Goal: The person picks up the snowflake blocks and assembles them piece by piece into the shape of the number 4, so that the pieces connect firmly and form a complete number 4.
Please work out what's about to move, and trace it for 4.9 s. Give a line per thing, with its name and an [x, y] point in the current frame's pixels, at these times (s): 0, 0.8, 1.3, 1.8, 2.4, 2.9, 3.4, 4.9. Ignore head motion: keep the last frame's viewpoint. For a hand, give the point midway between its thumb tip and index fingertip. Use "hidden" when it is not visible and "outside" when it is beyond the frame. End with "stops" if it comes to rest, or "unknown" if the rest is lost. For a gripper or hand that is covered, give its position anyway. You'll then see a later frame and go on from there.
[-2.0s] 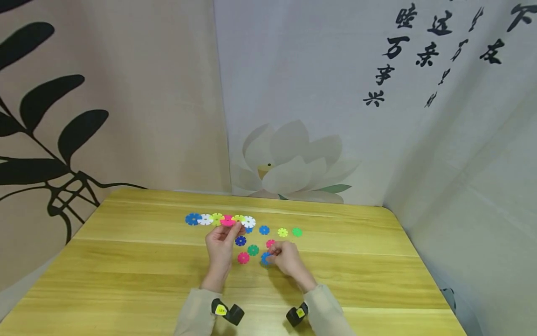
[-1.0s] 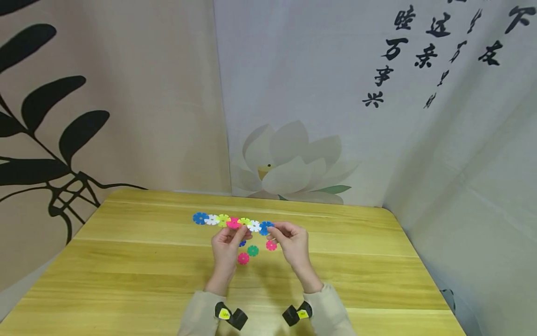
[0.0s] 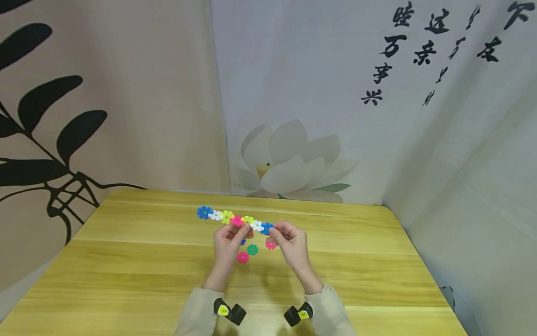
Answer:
multicolored snowflake block chain: [237, 221] [245, 212] [249, 206] [254, 203] [249, 202] [248, 202] [254, 205] [266, 217]
blue snowflake block: [267, 229] [265, 232] [266, 230] [262, 231] [250, 230] stops
light green snowflake block: [296, 231] [296, 231] [296, 231] [296, 231] [296, 231] [296, 231] [296, 233] [257, 236]
left hand: [245, 226] [249, 228] [256, 233] [252, 232] [242, 232] [236, 231] [234, 230] [238, 234]
right hand: [265, 229] [262, 232] [263, 230] [259, 234] [277, 230] [291, 227] [291, 230] [256, 234]

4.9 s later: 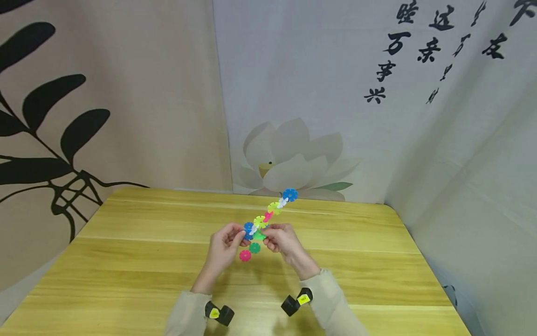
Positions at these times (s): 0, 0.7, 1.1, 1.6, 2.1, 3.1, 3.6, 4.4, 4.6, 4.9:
multicolored snowflake block chain: [268, 216] [266, 214] [257, 204] [254, 201] [253, 201] [260, 205] [262, 208] [257, 209] [257, 211] [254, 206]
blue snowflake block: [248, 230] [247, 229] [236, 224] [233, 223] [232, 221] [237, 225] stops
light green snowflake block: [259, 235] [256, 232] [246, 224] [244, 222] [243, 220] [248, 225] stops
yellow snowflake block: [284, 229] [284, 229] [284, 229] [283, 229] [284, 231] [263, 225] [258, 226] stops
left hand: [240, 232] [239, 230] [229, 222] [228, 222] [226, 221] [232, 224] [232, 225] [230, 229] stops
right hand: [257, 233] [259, 231] [274, 228] [279, 229] [280, 230] [263, 223] [257, 224] stops

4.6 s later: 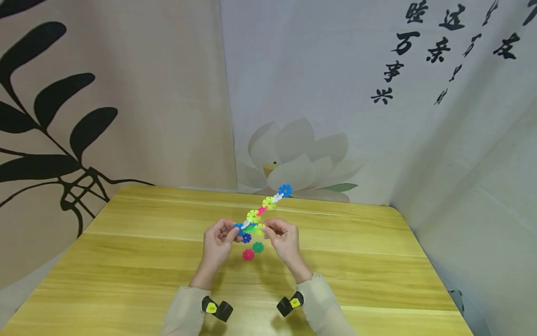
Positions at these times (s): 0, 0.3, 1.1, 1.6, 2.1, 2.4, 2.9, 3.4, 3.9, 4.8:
multicolored snowflake block chain: [262, 211] [258, 206] [262, 205] [263, 205] [263, 204] [262, 204] [262, 204] [254, 201] [262, 203] [262, 203]

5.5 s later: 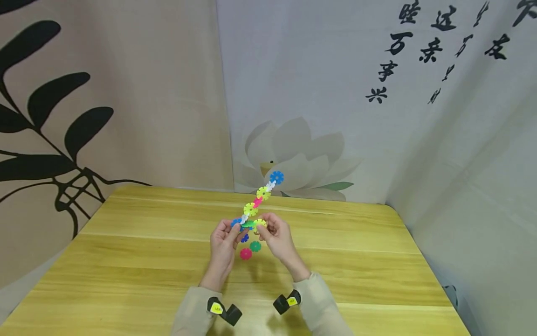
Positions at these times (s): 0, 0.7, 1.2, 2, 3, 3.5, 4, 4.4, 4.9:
right hand: [252, 224] [253, 223] [255, 222] [261, 221] [257, 222] [256, 223] [258, 220] [259, 218] [260, 215]

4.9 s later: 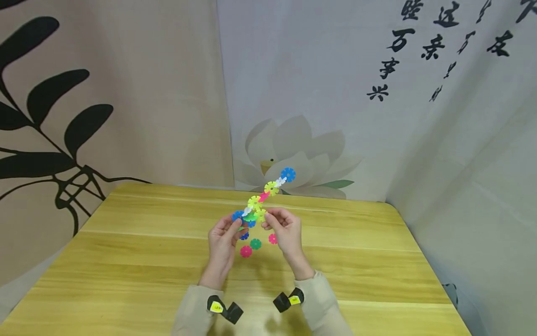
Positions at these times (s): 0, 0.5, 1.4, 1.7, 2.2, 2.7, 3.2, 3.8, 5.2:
multicolored snowflake block chain: [263, 197] [258, 198] [240, 196] [239, 196] [239, 197] [244, 200] [248, 202] [251, 208] [241, 200]
blue snowflake block: [237, 217] [233, 218] [215, 216] [213, 216] [213, 217] [217, 218] [219, 220] [219, 223] [213, 219]
light green snowflake block: [250, 217] [245, 219] [226, 216] [226, 216] [225, 217] [230, 219] [232, 221] [234, 226] [226, 220]
yellow snowflake block: [260, 215] [254, 213] [239, 212] [238, 212] [238, 213] [242, 215] [243, 216] [244, 219] [237, 214]
pink snowflake block: [273, 239] [273, 239] [273, 239] [274, 239] [271, 236] [259, 220] [254, 220] [252, 222] [245, 216]
left hand: [236, 218] [251, 218] [233, 216] [232, 216] [232, 216] [236, 218] [239, 220] [239, 223] [233, 219]
right hand: [260, 213] [255, 214] [270, 233] [269, 239] [267, 233] [257, 219] [252, 218] [250, 218] [255, 240]

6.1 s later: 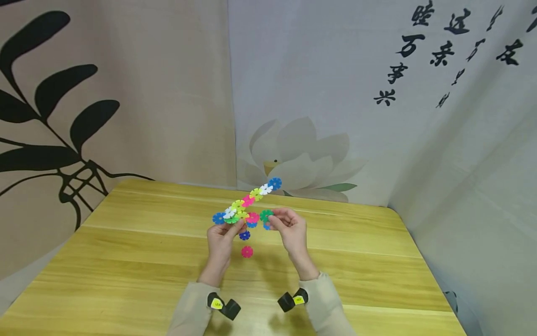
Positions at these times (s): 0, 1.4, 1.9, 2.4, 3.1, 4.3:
pink snowflake block: [247, 252] [247, 252] [247, 252] [248, 252] [265, 231] [270, 221]
right hand: [265, 215] [254, 224] [240, 250] [243, 253] [262, 226] [266, 216]

